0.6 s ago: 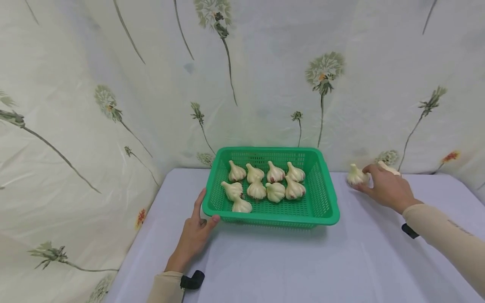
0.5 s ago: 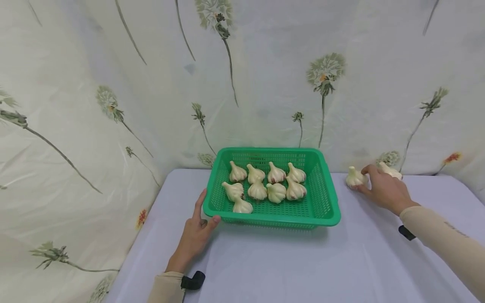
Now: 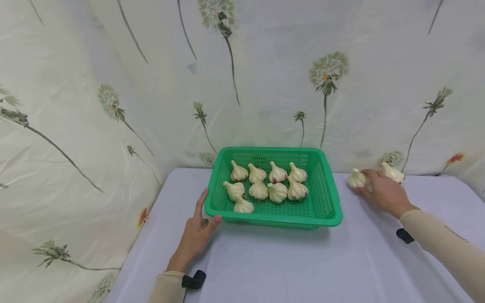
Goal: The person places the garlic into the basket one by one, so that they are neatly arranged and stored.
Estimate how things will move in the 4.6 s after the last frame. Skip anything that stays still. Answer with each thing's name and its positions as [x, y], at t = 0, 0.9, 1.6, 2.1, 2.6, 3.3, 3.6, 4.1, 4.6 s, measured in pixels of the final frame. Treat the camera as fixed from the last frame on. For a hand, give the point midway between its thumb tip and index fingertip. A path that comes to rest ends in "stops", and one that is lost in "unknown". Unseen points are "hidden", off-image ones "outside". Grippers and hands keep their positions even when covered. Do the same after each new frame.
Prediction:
white garlic bulb: [357, 179] [351, 174] [344, 166] [308, 172] [279, 178] [265, 199] [262, 203] [260, 205] [259, 206]
right hand: [364, 179] [359, 173] [351, 168] [318, 175] [289, 178] [274, 196] [271, 201] [269, 205] [269, 206]

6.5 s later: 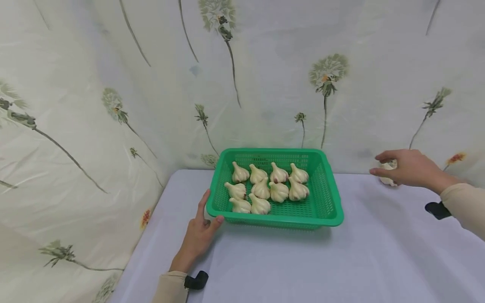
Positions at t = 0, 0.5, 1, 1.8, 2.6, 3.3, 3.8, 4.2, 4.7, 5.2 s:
white garlic bulb: [390, 176] [390, 176] [390, 176] [393, 175] [399, 173] [360, 176] [336, 178] [320, 177] [300, 180] [288, 189]
right hand: [376, 167] [407, 179] [396, 180] [399, 178] [406, 177] [369, 178] [346, 180] [331, 181] [310, 180] [297, 188]

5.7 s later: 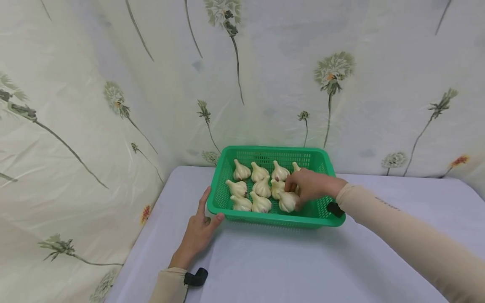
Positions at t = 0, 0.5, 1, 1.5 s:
right hand: [297, 200] [295, 204] [294, 199] [310, 196]

